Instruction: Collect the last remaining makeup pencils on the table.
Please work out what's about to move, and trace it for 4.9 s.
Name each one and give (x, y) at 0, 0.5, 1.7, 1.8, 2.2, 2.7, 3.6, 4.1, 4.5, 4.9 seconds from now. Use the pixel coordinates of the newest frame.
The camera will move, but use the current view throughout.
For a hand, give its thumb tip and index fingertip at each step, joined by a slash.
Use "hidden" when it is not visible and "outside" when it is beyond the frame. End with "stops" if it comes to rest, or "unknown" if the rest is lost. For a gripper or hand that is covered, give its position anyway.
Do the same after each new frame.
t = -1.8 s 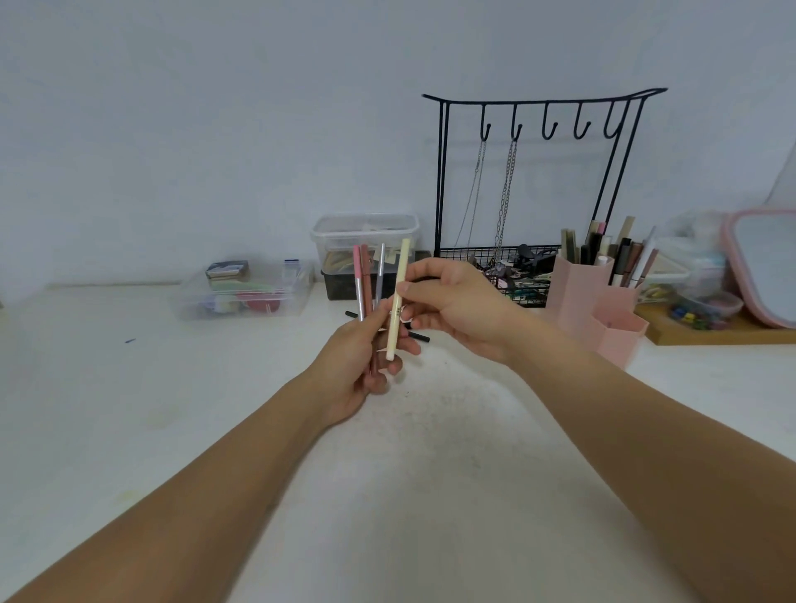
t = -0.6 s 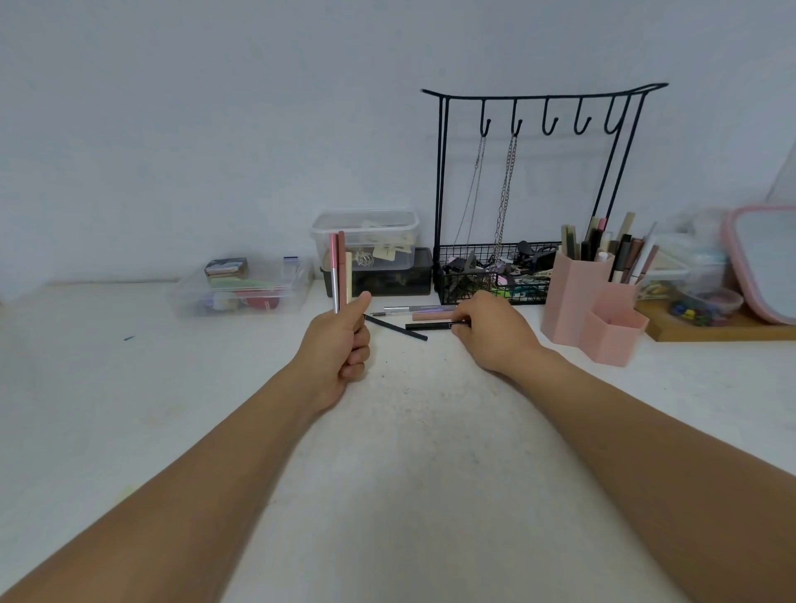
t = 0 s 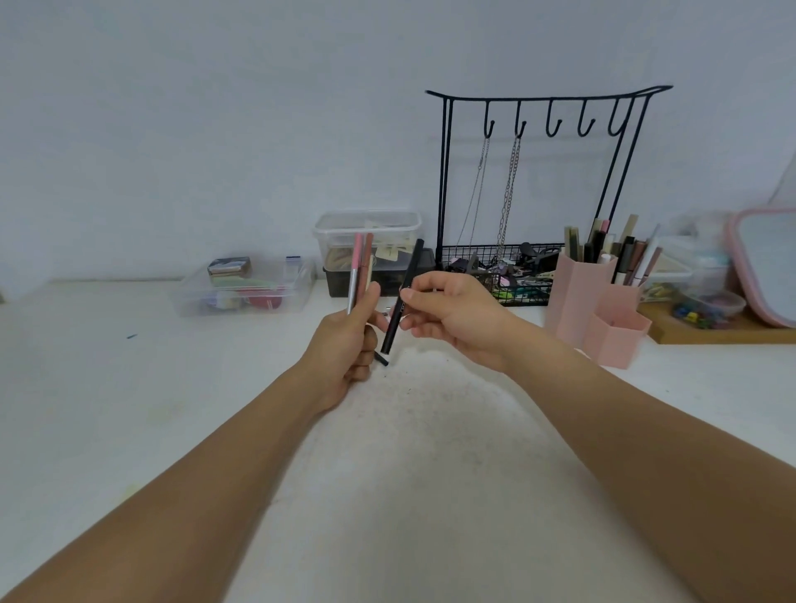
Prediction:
bunch of makeup pencils: (358, 292) (332, 291) (346, 289) (355, 291) (356, 293) (292, 288) (332, 292) (323, 294) (335, 294) (315, 292)
thick black makeup pencil: (402, 297) (346, 294) (354, 284) (364, 284) (358, 286) (292, 282) (328, 284) (323, 288) (333, 286) (315, 286)
peach makeup pencil: (446, 315) (446, 315) (406, 311) (394, 308) (368, 312) hidden hidden hidden hidden hidden
thin dark makeup pencil: (378, 358) (378, 358) (378, 358) (378, 358) (378, 358) (351, 345) (330, 293) (329, 284) (343, 284) (325, 280)
lavender makeup pencil: (418, 313) (418, 313) (418, 313) (418, 313) (418, 313) (418, 313) (418, 313) (419, 317) (425, 330) (374, 277)
silver makeup pencil: (431, 308) (431, 308) (431, 308) (431, 308) (431, 308) (431, 308) (431, 308) (436, 314) (437, 330) (388, 291)
left hand: (381, 282)/(380, 324) (365, 296)/(345, 321) (382, 281)/(377, 322) (393, 282)/(390, 327) (395, 305)/(366, 336) (331, 296)/(309, 319) (367, 292)/(365, 323) (364, 283)/(340, 321) (374, 294)/(354, 319) (353, 271)/(350, 313)
right hand: (402, 295)/(404, 298) (392, 324)/(381, 321) (412, 272)/(403, 284) (412, 272)/(406, 289) (394, 296)/(385, 291) (379, 358)/(383, 363) (390, 319)/(392, 328) (426, 315)/(431, 323) (429, 334)/(442, 338) (369, 273)/(370, 284)

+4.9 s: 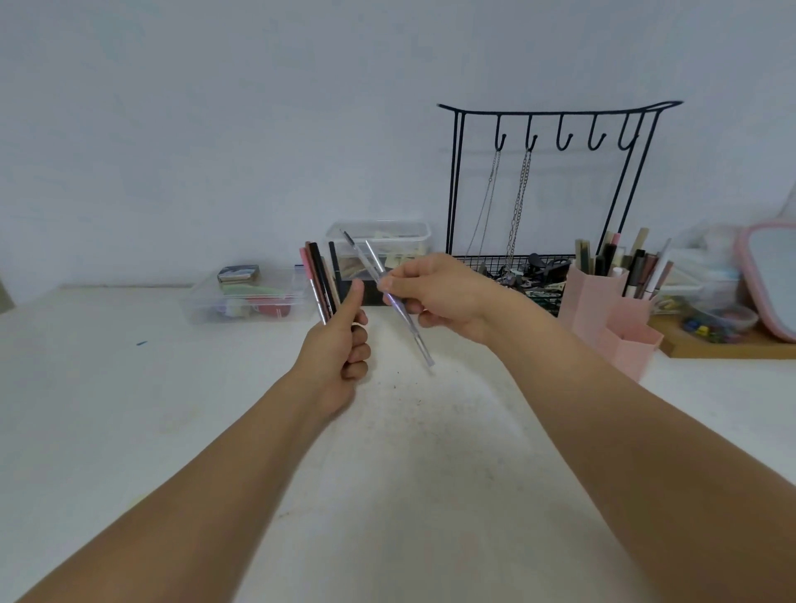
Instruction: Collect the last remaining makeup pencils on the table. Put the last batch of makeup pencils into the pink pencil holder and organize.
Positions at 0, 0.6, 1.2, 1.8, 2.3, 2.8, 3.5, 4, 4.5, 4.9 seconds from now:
bunch of makeup pencils: (326, 302) (347, 307) (356, 307) (368, 315) (372, 315) (385, 316) (392, 322) (395, 319) (413, 324) (420, 321)
thick black makeup pencil: (326, 296) (346, 298) (354, 299) (367, 311) (371, 308) (383, 316) hidden hidden hidden hidden
thin dark makeup pencil: (340, 292) (364, 299) (369, 302) hidden hidden hidden hidden hidden hidden hidden
lavender makeup pencil: (386, 288) (377, 317) (376, 325) (384, 330) hidden hidden hidden hidden hidden hidden
silver makeup pencil: (399, 302) (387, 333) (402, 339) (399, 303) (391, 309) (396, 310) hidden hidden hidden hidden
pink pencil holder: (607, 322) (607, 322) (607, 322) (607, 322) (607, 322) (607, 322) (607, 322) (607, 322) (557, 315) (477, 323)
left hand: (364, 282)/(360, 324) (376, 291)/(384, 325) (380, 306)/(387, 333) (397, 318)/(402, 333) (387, 283)/(386, 340) (422, 324)/(396, 341) (419, 342)/(418, 363) (433, 321)/(409, 346) (453, 334)/(422, 360) (448, 340)/(426, 361)
right hand: (380, 284)/(381, 295) (374, 312)/(377, 318) (383, 323)/(386, 321) (392, 274)/(393, 244) (385, 278)/(396, 250) (396, 261)/(401, 242) (366, 272)/(356, 266) (486, 267)/(492, 294) (564, 345)/(558, 347) (466, 333)/(456, 327)

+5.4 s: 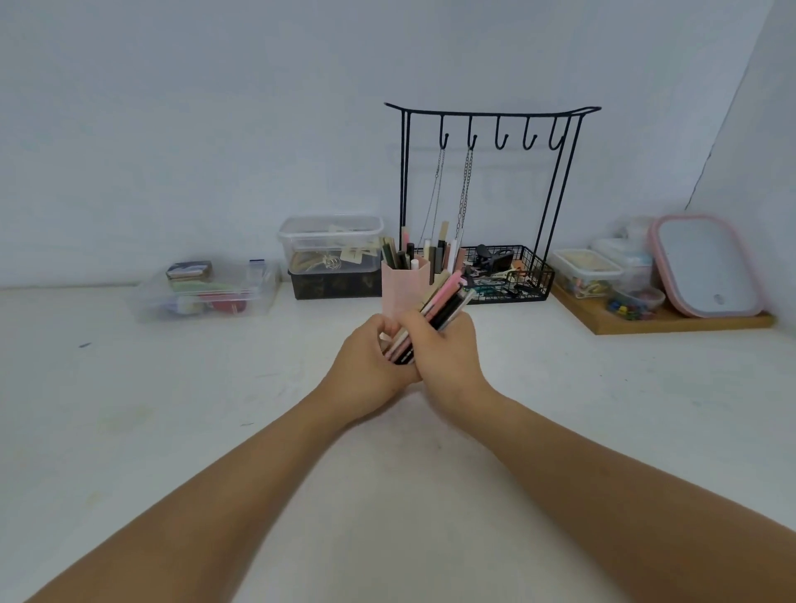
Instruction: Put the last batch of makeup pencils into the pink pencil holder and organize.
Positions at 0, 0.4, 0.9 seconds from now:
bunch of makeup pencils: (425, 318) (494, 251) (451, 291)
left hand: (425, 370)/(407, 341) (417, 354)/(391, 315) (418, 359)/(392, 293)
right hand: (403, 317)/(402, 325) (483, 231)/(482, 241) (421, 265)/(457, 263)

